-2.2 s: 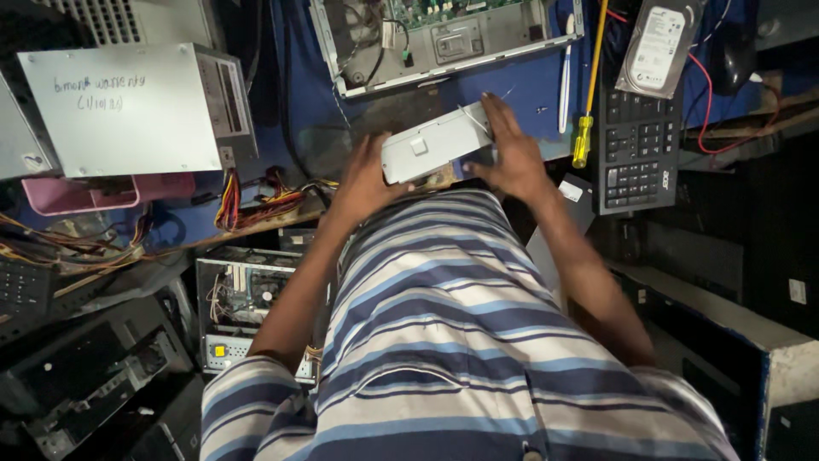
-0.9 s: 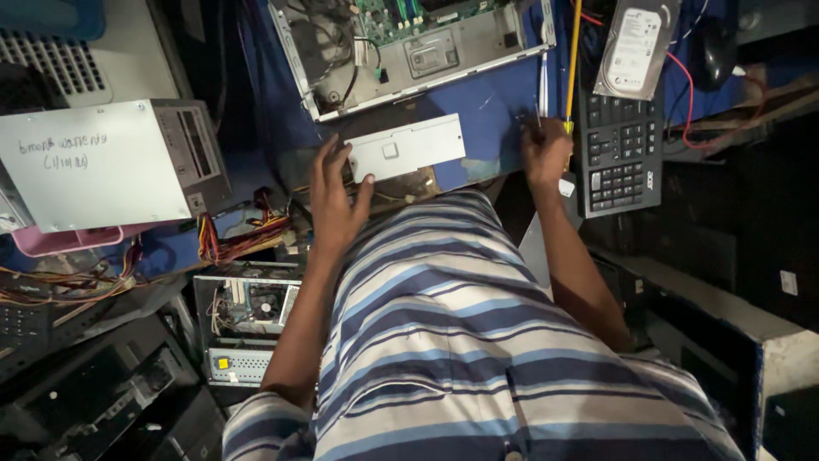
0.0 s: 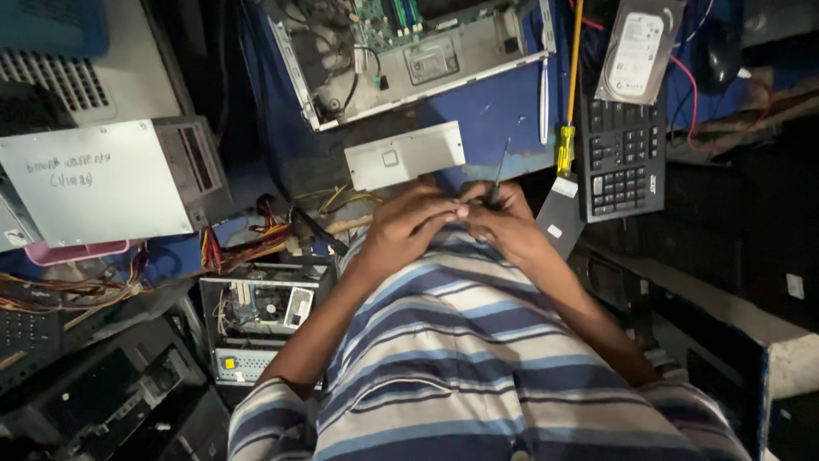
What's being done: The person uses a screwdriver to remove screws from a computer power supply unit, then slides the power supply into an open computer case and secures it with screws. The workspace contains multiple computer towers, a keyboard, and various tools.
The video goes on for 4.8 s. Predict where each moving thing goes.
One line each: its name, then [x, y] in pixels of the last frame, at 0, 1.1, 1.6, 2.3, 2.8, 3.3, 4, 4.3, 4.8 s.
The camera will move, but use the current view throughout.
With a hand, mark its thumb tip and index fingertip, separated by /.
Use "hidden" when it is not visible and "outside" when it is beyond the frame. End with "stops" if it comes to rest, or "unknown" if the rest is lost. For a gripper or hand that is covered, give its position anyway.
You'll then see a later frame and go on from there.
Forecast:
small black-handled screwdriver: [495, 190] [489, 200] [530, 161] [463, 145] [456, 145] [456, 147] [515, 184] [553, 191] [528, 160]
left hand: [453, 215]/[456, 203] [405, 197]/[400, 188] [446, 165]/[451, 159] [442, 163]/[444, 156] [445, 159]/[447, 150] [445, 156]/[441, 145] [435, 142]/[438, 123] [445, 146]/[442, 134] [456, 136]/[459, 119]
right hand: [460, 211]/[460, 208] [503, 208]/[513, 198] [547, 175]/[552, 172] [453, 178]/[446, 118] [445, 179]/[443, 131] [443, 179]/[443, 135] [516, 203]/[513, 167] [541, 192]/[549, 179] [529, 163]/[549, 156]

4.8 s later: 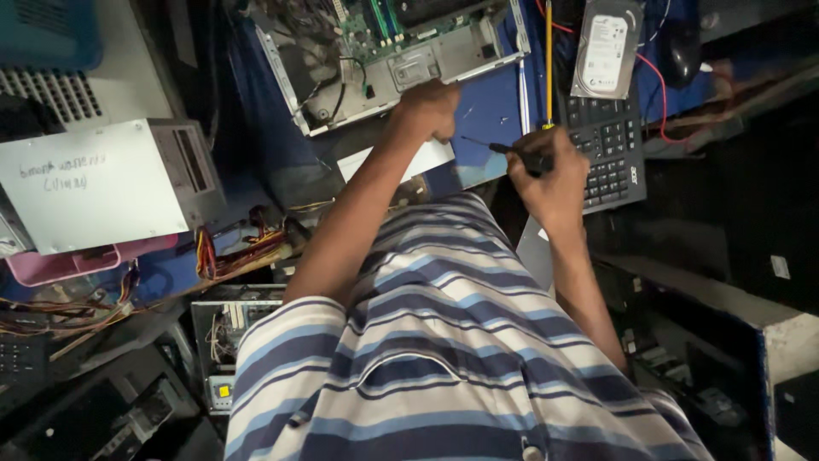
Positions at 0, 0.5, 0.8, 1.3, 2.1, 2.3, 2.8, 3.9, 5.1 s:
small black-handled screwdriver: [509, 151] [497, 146] [494, 149] [473, 140] [470, 135] [469, 135] [464, 134] [639, 165] [396, 176]
small silver screw: [504, 120] [504, 120] [504, 120] hidden hidden hidden hidden hidden [357, 191]
left hand: [439, 135]/[441, 118] [447, 139]/[444, 113] [443, 144]/[442, 124] [442, 137]/[441, 123] [440, 170]/[431, 121] [440, 170]/[430, 120] [439, 168]/[432, 117] [500, 131]/[501, 116] [355, 200]/[356, 192]
right hand: [510, 154]/[529, 146] [501, 153]/[512, 143] [497, 157]/[507, 145] [484, 145]/[474, 131] [473, 137]/[479, 124] [473, 148]/[471, 131] [464, 137]/[471, 126] [625, 147]/[632, 152] [398, 202]/[385, 153]

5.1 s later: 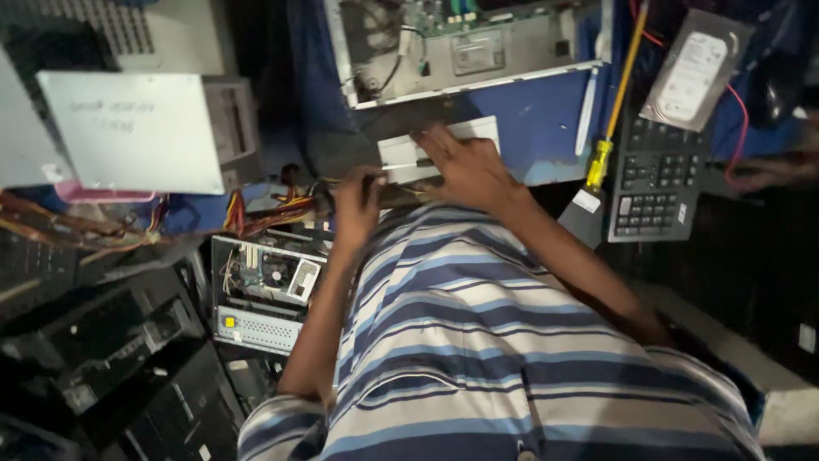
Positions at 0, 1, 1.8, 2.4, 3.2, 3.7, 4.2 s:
slim gray power supply unit: [438, 149] [439, 151] [439, 155] [436, 152] [453, 143] [461, 142] [462, 142]
small black-handled screwdriver: [425, 163] [419, 156] [398, 162] [445, 135] [421, 170] stops
left hand: [378, 178]/[382, 171] [382, 170]/[381, 167] [382, 168]/[374, 160] [388, 168]/[382, 139] [393, 168]/[390, 136] [405, 186]/[391, 136] [401, 185]/[389, 135]
right hand: [421, 190]/[419, 137] [416, 188]/[415, 132] [409, 191]/[398, 142] [441, 167]/[450, 130] [441, 172]/[446, 162] [427, 177]/[431, 165] [423, 175]/[425, 163]

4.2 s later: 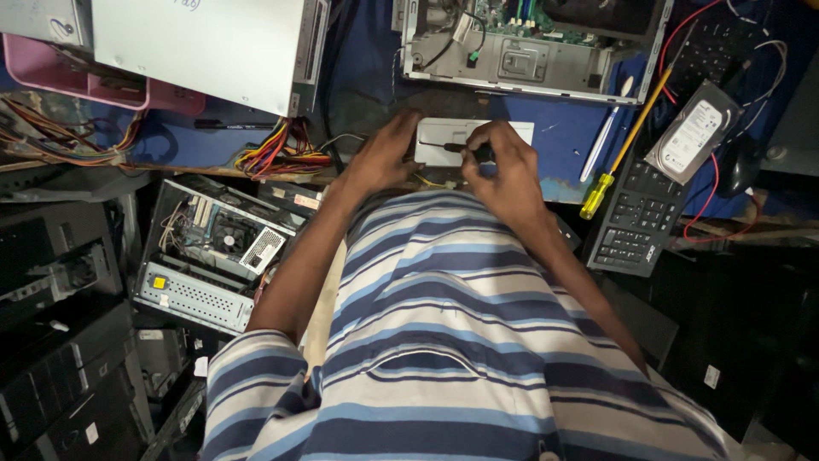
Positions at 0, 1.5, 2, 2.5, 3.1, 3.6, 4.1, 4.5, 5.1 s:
slim gray power supply unit: [471, 143] [470, 139] [470, 139] [469, 138] [466, 133] [467, 131] [471, 127] [473, 137] [501, 153]
small black-handled screwdriver: [461, 149] hidden hidden hidden [739, 123] [713, 120] stops
left hand: [416, 165]/[420, 112] [411, 161]/[424, 124] [411, 162]/[420, 118] [414, 161]/[422, 113] [415, 156]/[420, 104] [422, 154]/[422, 100] [439, 164]/[421, 117] [418, 169]/[412, 151] [431, 186]/[434, 131]
right hand: [466, 154]/[475, 142] [431, 159]/[414, 125] [434, 152]/[416, 119] [436, 148]/[436, 122] [739, 127]/[738, 122] [710, 138]/[721, 124] [516, 165]/[541, 115] [535, 177]/[542, 108] [559, 224]/[577, 119]

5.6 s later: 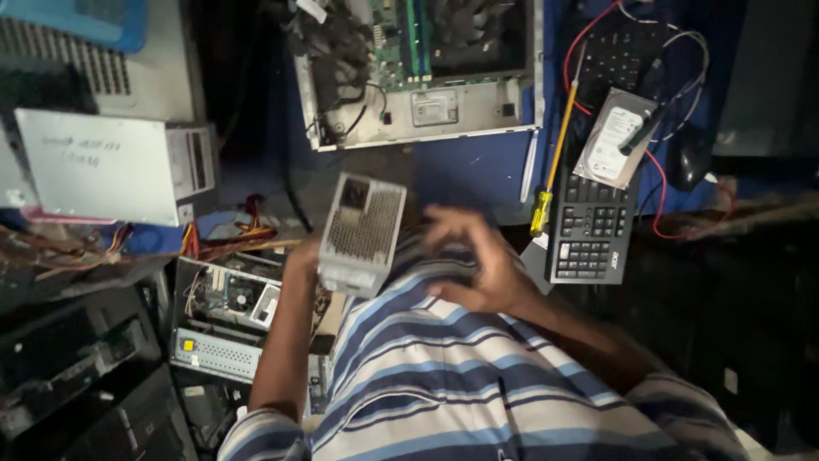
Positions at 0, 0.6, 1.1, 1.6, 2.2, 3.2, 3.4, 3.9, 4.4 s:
slim gray power supply unit: [361, 236] [417, 218] [484, 182] [456, 128] [462, 135] [447, 116] [452, 136] [446, 130] [455, 125]
left hand: [351, 227]/[362, 225] [372, 213]/[371, 211] [407, 204]/[398, 175] [410, 135]/[384, 136] [393, 150]/[382, 146] [390, 117]/[372, 102] [393, 149]/[380, 127] [394, 155]/[385, 152] [400, 140]/[394, 138]
right hand: [427, 300]/[429, 206] [454, 219]/[464, 154] [546, 181]/[529, 164] [502, 119]/[513, 148] [517, 118]/[529, 83] [489, 109]/[500, 81] [488, 125]/[501, 98] [482, 101]/[495, 101] [500, 103]/[505, 113]

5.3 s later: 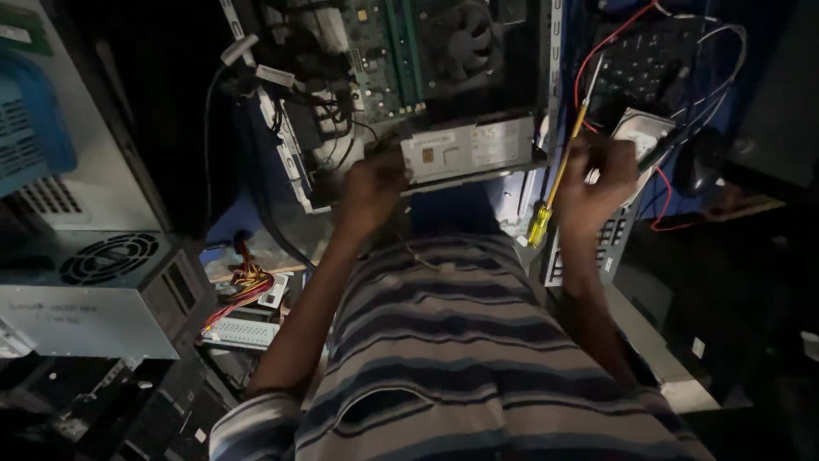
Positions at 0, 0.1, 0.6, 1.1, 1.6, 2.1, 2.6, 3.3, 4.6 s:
slim gray power supply unit: [467, 147] [467, 146] [473, 141] [476, 142] [471, 149] [453, 162] [426, 197] [443, 226] [443, 226]
open computer case with green motherboard: [403, 92] [403, 92] [403, 92] [406, 83] [400, 98] [390, 118] [382, 147] [411, 194] [411, 194]
left hand: [402, 175]/[402, 162] [406, 176]/[403, 166] [431, 179]/[426, 161] [417, 157]/[408, 126] [434, 165]/[428, 147] [414, 162]/[395, 134] [376, 174]/[353, 153] [428, 233]/[399, 201] [486, 254]/[488, 247]
right hand: [562, 145]/[568, 140] [562, 134]/[565, 123] [524, 124]/[523, 110] [513, 139]/[542, 101] [511, 138]/[526, 106] [497, 147]/[507, 144] [484, 205]/[479, 183] [548, 153]/[554, 147] [534, 226]/[560, 217]

